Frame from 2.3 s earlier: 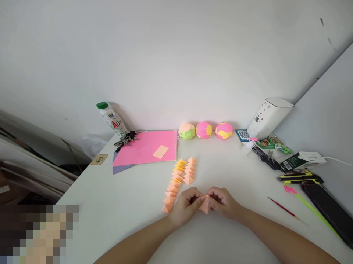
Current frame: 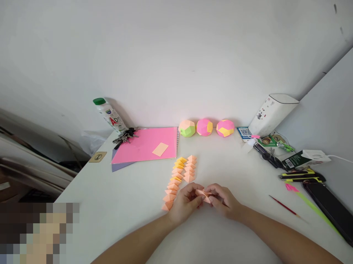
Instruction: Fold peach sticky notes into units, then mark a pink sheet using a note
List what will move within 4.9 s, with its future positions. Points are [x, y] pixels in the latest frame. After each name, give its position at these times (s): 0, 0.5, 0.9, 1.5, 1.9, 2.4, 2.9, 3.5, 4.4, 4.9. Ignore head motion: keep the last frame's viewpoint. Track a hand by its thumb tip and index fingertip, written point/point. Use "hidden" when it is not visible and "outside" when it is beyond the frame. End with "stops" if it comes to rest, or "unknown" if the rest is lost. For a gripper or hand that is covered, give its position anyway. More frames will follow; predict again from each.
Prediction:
left hand: [205, 195]/[204, 191] [206, 195]/[202, 197] [205, 197]/[202, 202] [205, 197]/[201, 201] [202, 191]/[199, 204] [199, 187]/[201, 200] [200, 188]/[199, 203] [206, 194]/[204, 201] [206, 194]/[201, 200] [204, 190]/[204, 199]
right hand: [208, 200]/[206, 195] [207, 196]/[207, 199] [206, 196]/[209, 198] [207, 198]/[209, 202] [216, 195]/[213, 197] [208, 204]/[205, 201] [210, 200]/[209, 203] [211, 200]/[210, 207] [209, 202]/[204, 205] [209, 204]/[201, 204]

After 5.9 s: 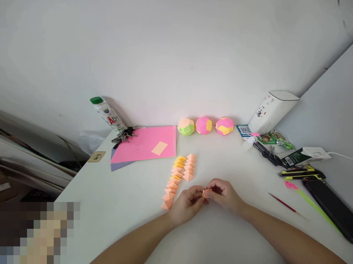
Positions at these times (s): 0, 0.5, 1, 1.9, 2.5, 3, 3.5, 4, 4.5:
folded peach paper unit: [207, 194] [205, 193] [204, 192] [204, 189] [200, 188] [206, 190] stops
left hand: [205, 197]/[209, 193] [204, 194]/[206, 186] [207, 194]/[208, 196] [207, 191]/[201, 201] [204, 190]/[192, 196] [203, 186]/[202, 193] [202, 185]/[201, 192] [206, 195]/[210, 189] [203, 197]/[205, 180]
right hand: [205, 192]/[208, 194] [207, 189]/[207, 196] [207, 190]/[206, 195] [207, 194]/[212, 196] [210, 192]/[215, 194] [209, 194]/[213, 196] [208, 197]/[205, 201] [206, 194]/[206, 197] [206, 196]/[208, 196]

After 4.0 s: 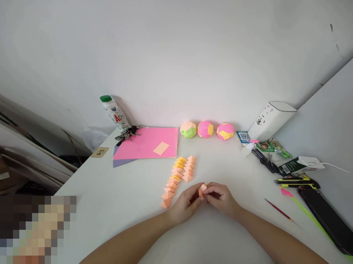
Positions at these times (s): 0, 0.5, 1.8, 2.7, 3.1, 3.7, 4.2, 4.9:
left hand: [205, 196]/[208, 191] [201, 198]/[204, 182] [201, 188]/[197, 192] [206, 201]/[207, 190] [204, 199]/[207, 190] [200, 194]/[203, 185] [202, 191]/[198, 196] [197, 188]/[197, 190]
right hand: [205, 195]/[204, 198] [204, 198]/[206, 198] [204, 206]/[211, 203] [206, 195]/[210, 199] [204, 199]/[206, 187] [206, 197]/[202, 196] [206, 190]/[206, 190] [205, 190]/[205, 191]

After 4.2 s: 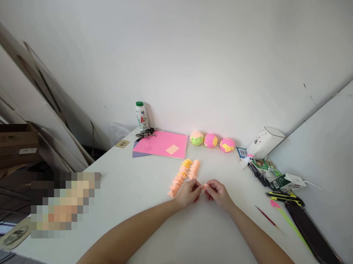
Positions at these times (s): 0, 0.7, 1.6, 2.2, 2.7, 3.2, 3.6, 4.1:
folded peach paper unit: [205, 187] [202, 188] [190, 180] stops
left hand: [203, 186]/[199, 191] [199, 184]/[199, 187] [169, 183]/[169, 169] stops
right hand: [207, 186]/[206, 188] [206, 187]/[205, 189] [194, 182]/[196, 188] [195, 180]/[196, 177] [193, 184]/[195, 173] [195, 181]/[195, 176] stops

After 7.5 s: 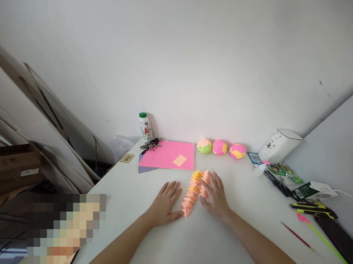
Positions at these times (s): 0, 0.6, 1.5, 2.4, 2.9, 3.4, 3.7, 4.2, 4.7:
bunch of peach and orange folded units: [196, 191] [196, 189] [195, 192] [206, 193] [246, 205] [277, 219] [273, 212] stops
left hand: [182, 213]/[184, 189] [181, 210]/[183, 190] [195, 220]/[189, 182] [210, 201]/[203, 178] [253, 216]/[244, 190] [292, 241]/[270, 200] [250, 222]/[244, 193] [188, 193]/[189, 189] [165, 170]/[170, 171]
right hand: [200, 194]/[200, 180] [203, 182]/[202, 173] [196, 177]/[194, 170] [201, 181]/[196, 177] [241, 191]/[234, 187] [266, 203]/[257, 195] [265, 196]/[259, 192] [190, 175]/[185, 173] [174, 167]/[174, 164]

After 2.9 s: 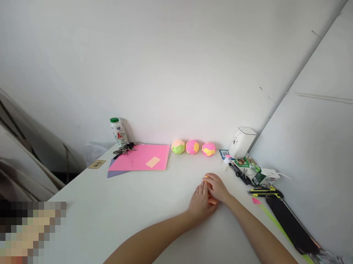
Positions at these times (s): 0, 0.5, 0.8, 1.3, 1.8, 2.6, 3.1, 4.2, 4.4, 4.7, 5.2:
bunch of peach and orange folded units: [210, 195] [235, 203] [230, 197] stops
flat peach sticky note: [153, 162] [153, 162] [153, 162] [153, 162] [148, 164] [132, 178] [120, 188] stops
left hand: [215, 204]/[209, 182] [245, 220]/[231, 188] [209, 208]/[206, 184] [154, 190]/[156, 186] [131, 170]/[139, 171] [134, 179]/[140, 177] [148, 175]/[151, 168] [148, 160]/[149, 166] stops
right hand: [207, 184]/[201, 180] [228, 191]/[221, 186] [226, 185]/[222, 182] [158, 173]/[154, 171] [146, 168]/[146, 165] [167, 164]/[165, 164] [170, 161]/[168, 159] [155, 166]/[153, 161] stops

